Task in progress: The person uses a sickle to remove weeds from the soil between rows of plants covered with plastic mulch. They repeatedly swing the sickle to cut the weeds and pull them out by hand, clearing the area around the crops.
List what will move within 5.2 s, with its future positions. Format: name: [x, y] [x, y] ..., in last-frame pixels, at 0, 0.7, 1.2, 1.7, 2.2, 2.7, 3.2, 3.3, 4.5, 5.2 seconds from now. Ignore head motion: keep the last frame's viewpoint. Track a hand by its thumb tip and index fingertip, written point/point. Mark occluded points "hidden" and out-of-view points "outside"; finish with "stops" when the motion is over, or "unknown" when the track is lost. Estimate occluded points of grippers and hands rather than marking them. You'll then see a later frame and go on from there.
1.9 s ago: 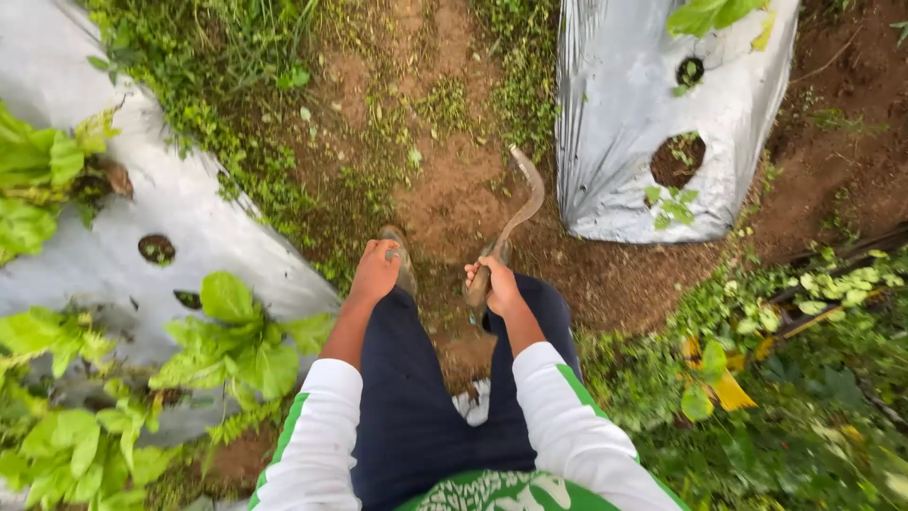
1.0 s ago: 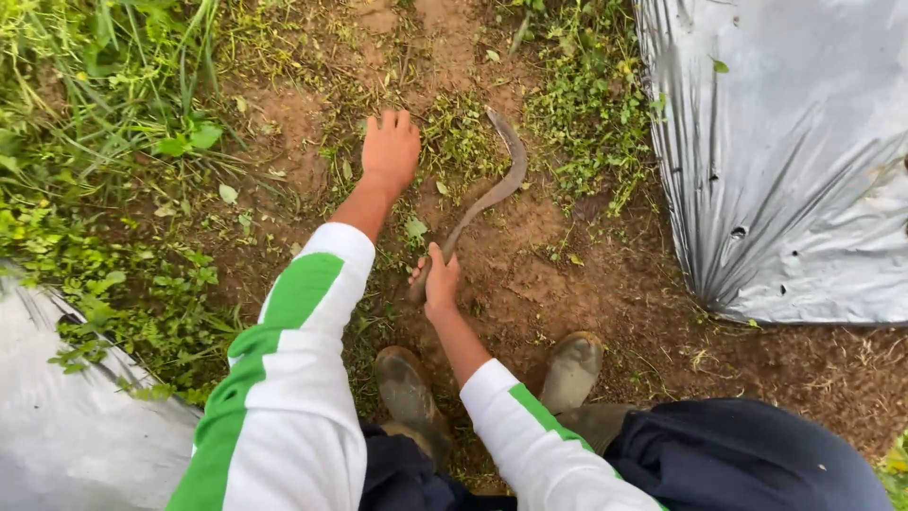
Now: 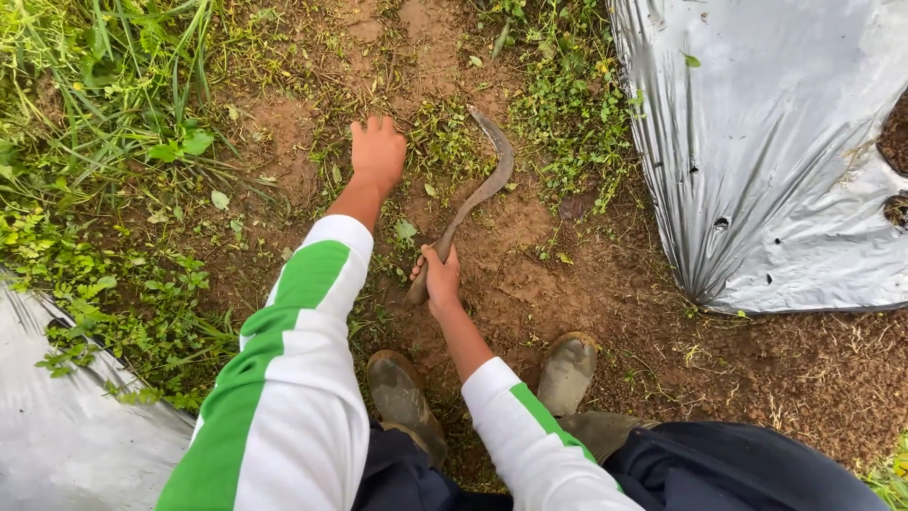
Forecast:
curved metal sickle: [468, 206] [525, 198] [466, 205] [438, 204] [425, 198] [492, 219] [459, 205] [505, 206] [469, 208] [441, 221]
left hand: [392, 156]/[390, 152] [330, 161]/[322, 160] [347, 151]/[337, 139] [347, 145]/[336, 130] [356, 149]/[339, 131] [353, 147]/[335, 128] [362, 139]/[348, 122] [364, 138]/[351, 120] [371, 143]/[371, 99] [373, 138]/[366, 89]
right hand: [426, 247]/[424, 244] [466, 219]/[492, 228] [424, 243]/[438, 240] [401, 247]/[423, 242] [395, 244]/[398, 242] [426, 239]/[446, 238] [424, 243]/[418, 251] [450, 227]/[457, 227] [414, 249]/[438, 243] [398, 270]/[405, 262]

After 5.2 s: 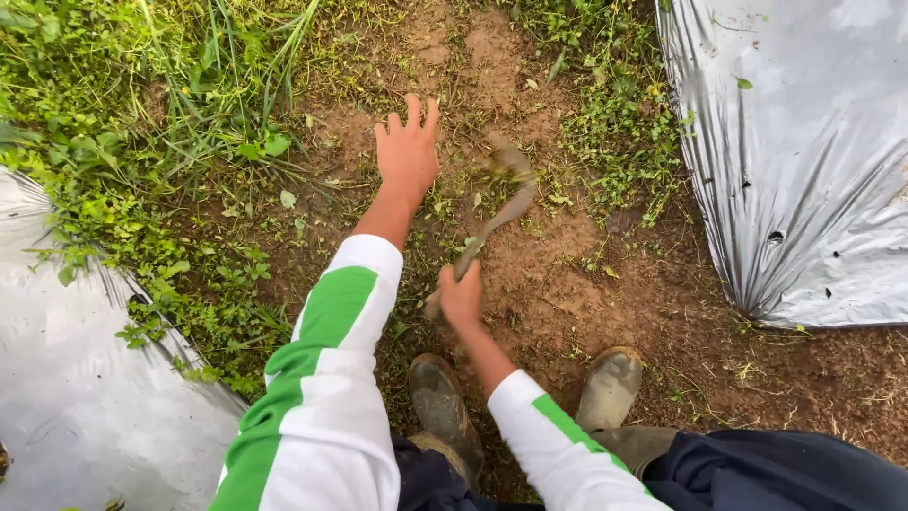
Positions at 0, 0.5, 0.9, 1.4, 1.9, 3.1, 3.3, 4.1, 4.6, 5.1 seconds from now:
curved metal sickle: [491, 226] [441, 246] [549, 259] [520, 248] [489, 235] [445, 230] [482, 224] [554, 206] [500, 187] [383, 276]
left hand: [430, 147]/[428, 103] [439, 155]/[433, 102] [442, 150]/[441, 99] [439, 149]/[440, 102] [431, 150]/[432, 95] [437, 150]/[439, 102] [436, 152]/[436, 100] [427, 149]/[429, 100] [432, 119]/[423, 74] [394, 133]/[380, 94]
right hand: [447, 271]/[453, 265] [416, 299]/[426, 302] [489, 267]/[518, 267] [461, 274]/[476, 268] [444, 272]/[450, 276] [419, 285]/[427, 283] [446, 275]/[451, 276] [500, 231]/[507, 231] [466, 234]/[469, 235] [380, 306]/[392, 296]

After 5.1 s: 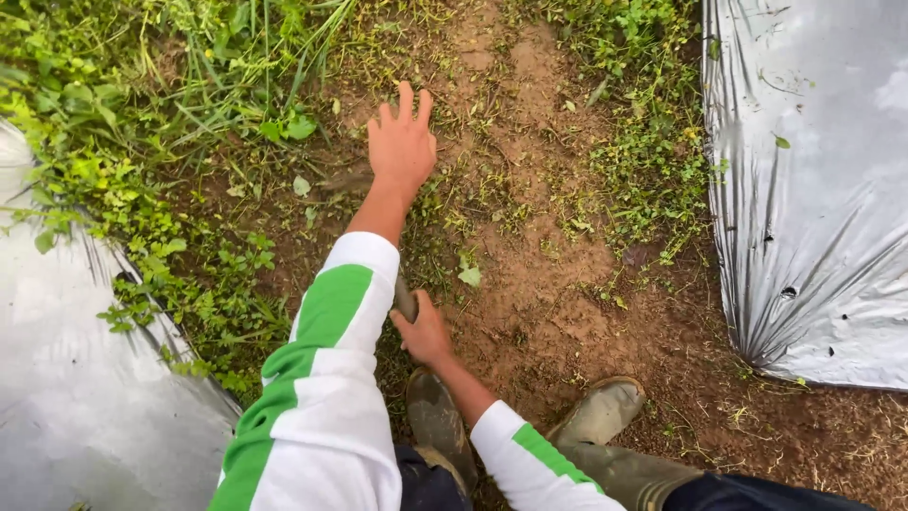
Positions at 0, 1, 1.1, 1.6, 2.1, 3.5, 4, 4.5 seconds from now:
curved metal sickle: [399, 281] [448, 271] [403, 282] [401, 279] [420, 286] [392, 245] [453, 162] [346, 247]
left hand: [429, 135]/[422, 92] [418, 139]/[410, 99] [404, 151]/[404, 110] [390, 154]/[393, 116] [397, 159]/[394, 120] [359, 157]/[358, 112] unknown
right hand: [393, 313]/[405, 303] [407, 319]/[413, 313] [374, 341]/[388, 338] [373, 342]/[381, 334] [383, 341]/[394, 331] [402, 290]/[406, 277] [502, 217]/[512, 202] [380, 251]/[396, 243]

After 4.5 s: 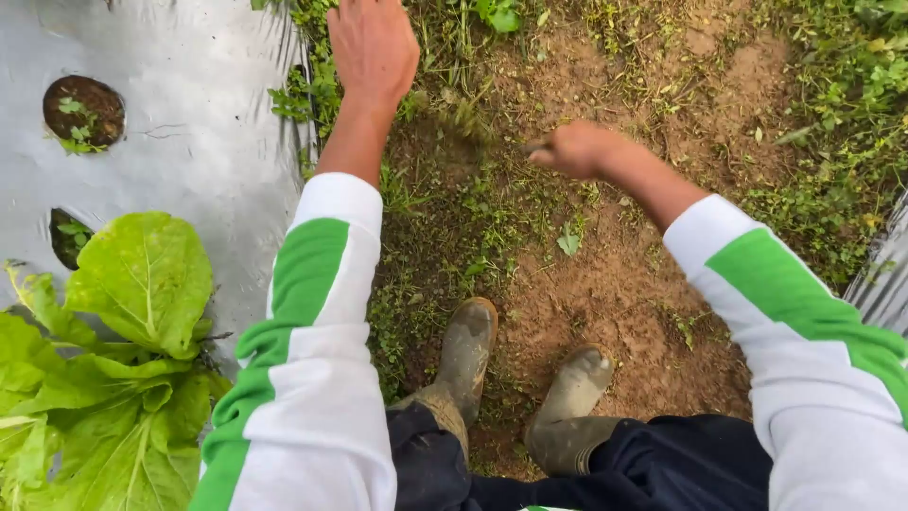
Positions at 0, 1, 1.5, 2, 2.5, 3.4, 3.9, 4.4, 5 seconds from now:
curved metal sickle: [497, 143] [615, 78] [511, 168] [625, 65] [583, 114] [642, 122] [618, 140] [623, 139] [629, 140]
left hand: [386, 9]/outside [428, 50]/outside [459, 61]/outside [451, 62]/outside [482, 62]/[504, 5] [574, 100]/[574, 67] [565, 125]/[565, 98] [567, 104]/[567, 99] [570, 109]/[575, 90]
right hand: [529, 162]/[539, 165] [641, 118]/[648, 128] [576, 195]/[578, 199] [661, 107]/[670, 130] [635, 139]/[641, 145] [691, 169]/[708, 162] [683, 175]/[691, 155] [690, 176]/[698, 162] [691, 177]/[694, 160]

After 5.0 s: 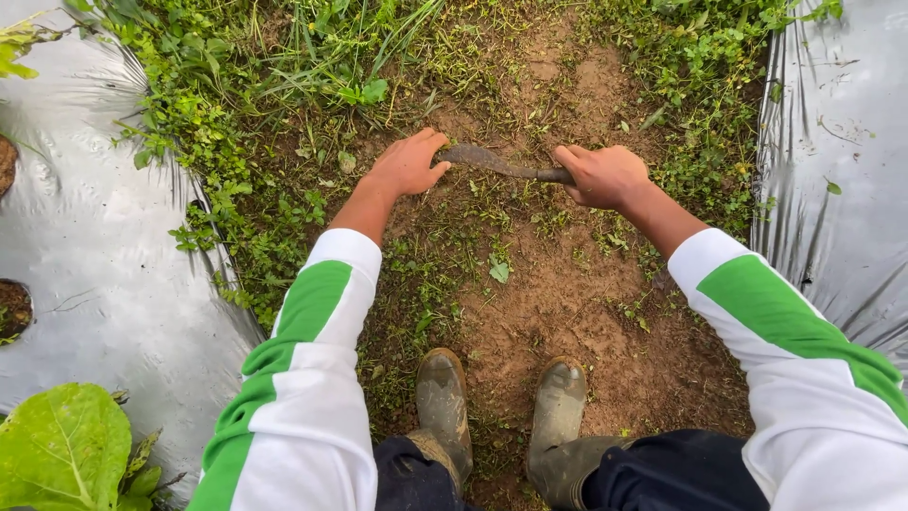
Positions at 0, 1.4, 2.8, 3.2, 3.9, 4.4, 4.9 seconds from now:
curved metal sickle: [506, 169] [656, 204] [499, 161] [502, 158] [448, 290] [391, 197] [500, 240]
left hand: [449, 159]/[449, 142] [504, 150]/[486, 142] [295, 317]/[283, 303] [286, 363]/[273, 344] [392, 329]/[385, 312] [409, 306]/[404, 289] [432, 280]/[417, 255]
right hand: [569, 184]/[566, 169] [658, 261]/[667, 247] [497, 207]/[503, 206] [506, 203]/[504, 201] [479, 343]/[479, 339] [482, 190]/[490, 167] [487, 292]/[491, 297]

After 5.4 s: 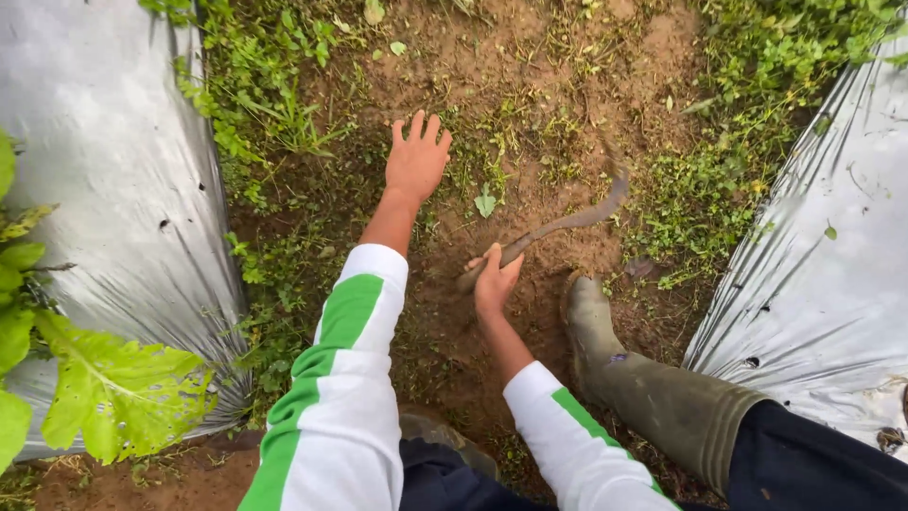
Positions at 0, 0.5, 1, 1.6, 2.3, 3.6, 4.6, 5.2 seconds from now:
curved metal sickle: [550, 227] [538, 219] [536, 211] [531, 205] [490, 205] [429, 238] [428, 232] [478, 240]
left hand: [446, 152]/[443, 132] [411, 158]/[417, 142] [399, 163]/[400, 151] [390, 171]/[385, 161] [411, 161]/[403, 144] [431, 153]/[415, 122] [406, 144]/[406, 128] [379, 129]/[373, 114]
right hand: [487, 246]/[486, 251] [465, 240]/[468, 241] [467, 236]/[476, 238] [458, 233]/[479, 229] [449, 249]/[453, 244] [398, 300]/[405, 302] [407, 302]/[405, 297] [429, 292]/[446, 278]

